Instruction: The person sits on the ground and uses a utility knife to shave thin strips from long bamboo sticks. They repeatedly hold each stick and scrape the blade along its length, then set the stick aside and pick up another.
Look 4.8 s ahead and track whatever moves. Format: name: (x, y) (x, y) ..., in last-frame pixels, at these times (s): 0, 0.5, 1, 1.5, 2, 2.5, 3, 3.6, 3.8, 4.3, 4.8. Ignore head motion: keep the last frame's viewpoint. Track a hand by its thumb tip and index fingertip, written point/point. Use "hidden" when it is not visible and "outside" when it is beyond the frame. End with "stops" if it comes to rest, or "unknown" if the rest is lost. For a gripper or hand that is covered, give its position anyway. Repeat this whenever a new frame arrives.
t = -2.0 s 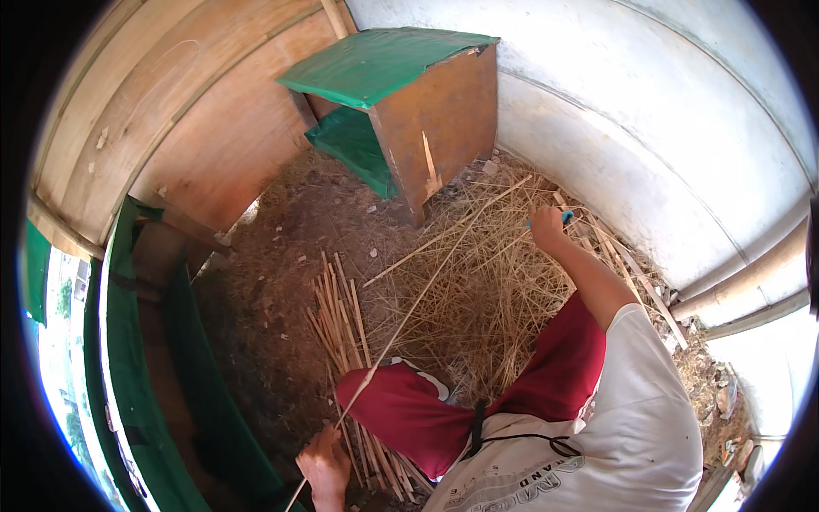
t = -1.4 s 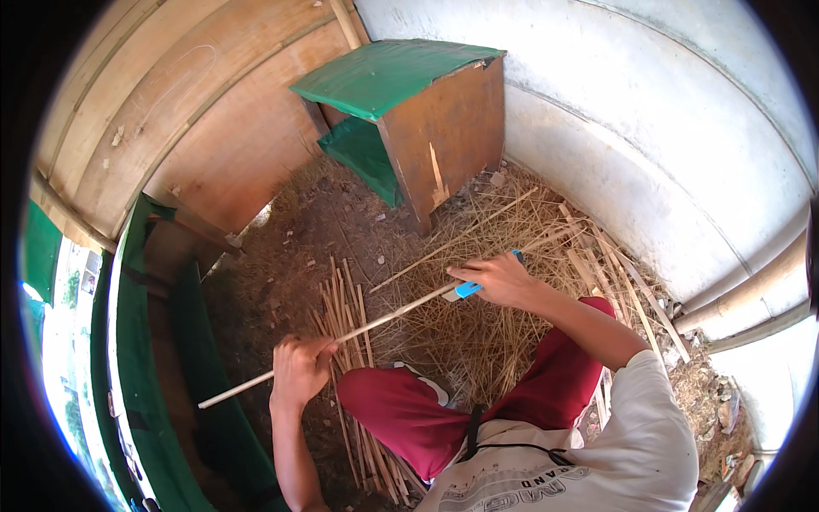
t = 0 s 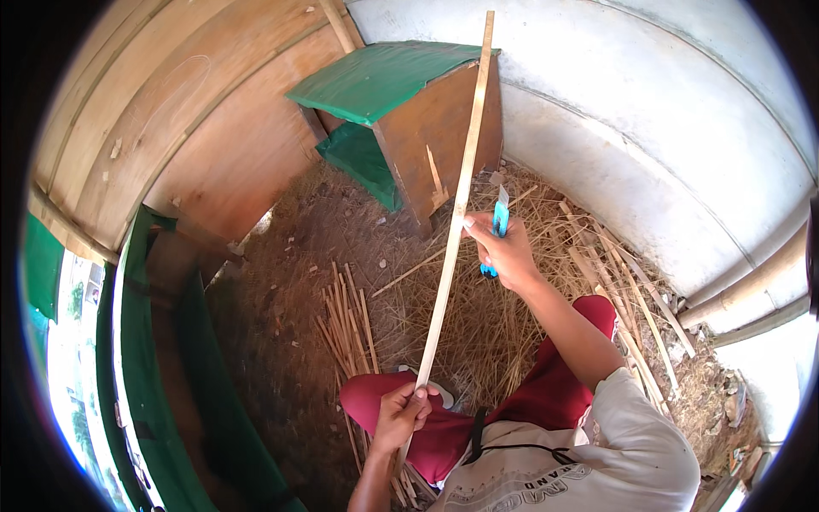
long bamboo strip: (449, 260) (439, 274) (445, 304) (440, 311) (423, 290) (441, 295) (446, 324) (426, 329) (428, 306) (452, 285) (424, 285)
blue utility knife: (498, 227) (471, 290) (478, 279) (476, 262) (483, 268) (466, 304) (477, 285) (537, 213) (517, 229) (489, 250) (495, 256)
left hand: (422, 388)/(435, 391) (423, 377)/(438, 381) (429, 390)/(439, 398) (428, 394)/(437, 402) (419, 394)/(421, 386) (431, 392)/(432, 385) (442, 408)/(445, 411) (415, 436)/(419, 439) (416, 424)/(420, 427) (419, 422)/(415, 414) (415, 423)/(418, 417)
right hand: (468, 220)/(459, 221) (465, 287)/(474, 289) (482, 280)/(486, 282) (477, 263)/(481, 267) (481, 275)/(489, 280) (465, 306)/(471, 307) (478, 287)/(482, 288) (538, 218)/(544, 219) (513, 237)/(522, 244) (467, 246)/(456, 250) (468, 260)/(458, 259)

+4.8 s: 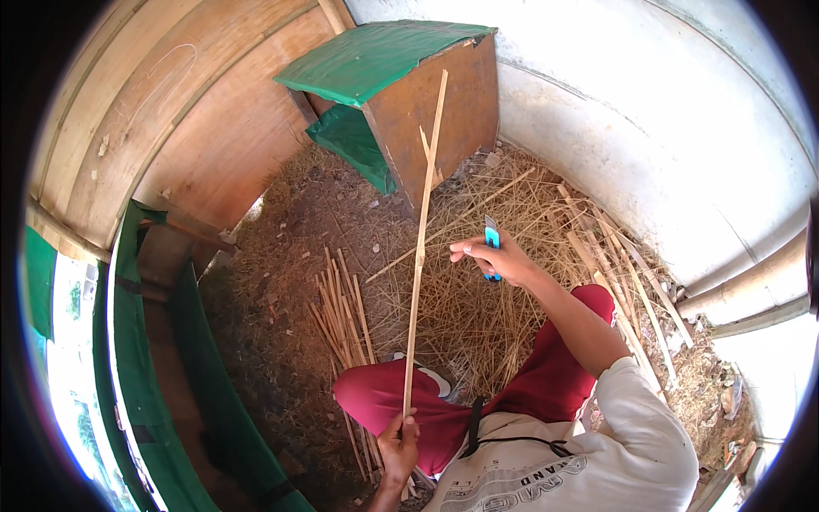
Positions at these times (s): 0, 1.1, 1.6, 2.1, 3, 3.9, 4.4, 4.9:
long bamboo strip: (418, 273) (448, 279) (459, 281) (460, 278) (422, 299) (431, 330) (448, 343) (427, 322)
blue utility knife: (493, 243) (493, 242) (490, 243) (493, 243) (462, 287) (475, 258) (518, 202) (459, 313)
left hand: (411, 417)/(414, 410) (427, 426)/(439, 424) (430, 424)/(445, 425) (428, 422)/(444, 424) (409, 358)/(424, 366) (417, 391)/(426, 405) (412, 438)/(420, 451) (414, 391)/(426, 405)
right hand: (465, 248)/(454, 246) (466, 240)/(466, 250) (463, 243)/(459, 245) (464, 244)/(469, 250) (456, 287)/(464, 288) (474, 254)/(479, 260) (518, 208)/(523, 212) (465, 318)/(471, 316)

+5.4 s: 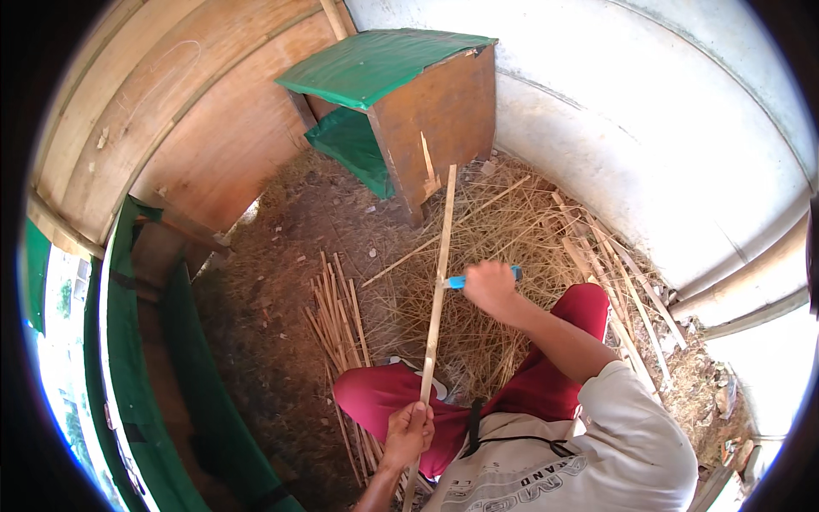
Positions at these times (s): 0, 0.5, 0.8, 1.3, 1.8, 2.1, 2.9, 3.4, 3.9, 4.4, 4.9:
long bamboo strip: (434, 333) (426, 338) (436, 350) (410, 367) (427, 325) (440, 314) (450, 335) (449, 334) (453, 359) (404, 368) (400, 339)
blue utility knife: (471, 279) (470, 250) (484, 225) (533, 226) (462, 283) (464, 303) (479, 277) (480, 268) (500, 218) (521, 217) (495, 243)
left hand: (420, 401)/(430, 417) (411, 426)/(421, 440) (413, 446)/(423, 460) (406, 461)/(409, 465) (423, 395)/(422, 386) (433, 376)/(440, 371) (443, 408)/(448, 411) (442, 408)/(446, 411) (431, 450)/(434, 449) (393, 450)/(399, 452) (379, 399)/(375, 390)
right hand: (473, 282)/(478, 285) (471, 251)/(475, 255) (488, 228)/(492, 228) (528, 224)/(531, 225) (464, 287)/(470, 292) (466, 308)/(473, 307) (484, 281)/(490, 286) (485, 264)/(489, 268) (504, 218)/(507, 223) (524, 224)/(528, 224) (482, 251)/(498, 261)

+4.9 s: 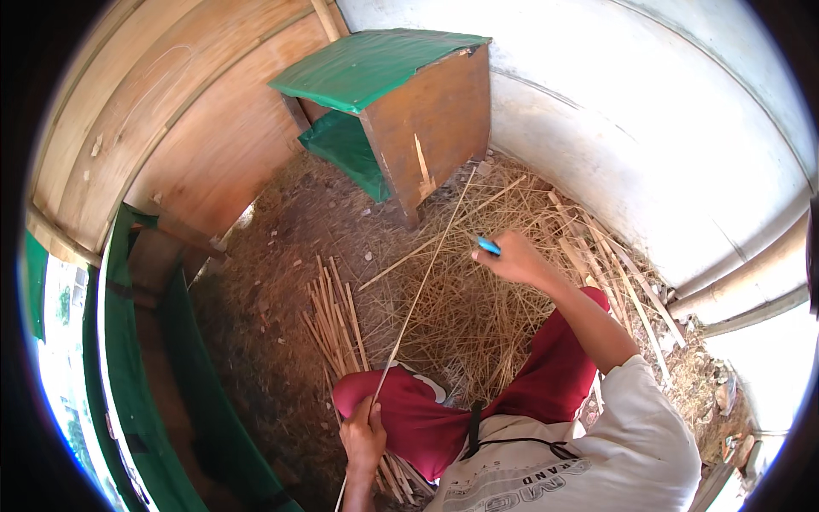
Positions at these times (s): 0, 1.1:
long bamboo strip: (397, 346) (369, 311)
blue utility knife: (491, 247) (558, 237)
left hand: (377, 406)/(373, 397) (360, 379)/(346, 369)
right hand: (478, 255)/(495, 265) (533, 240)/(536, 248)

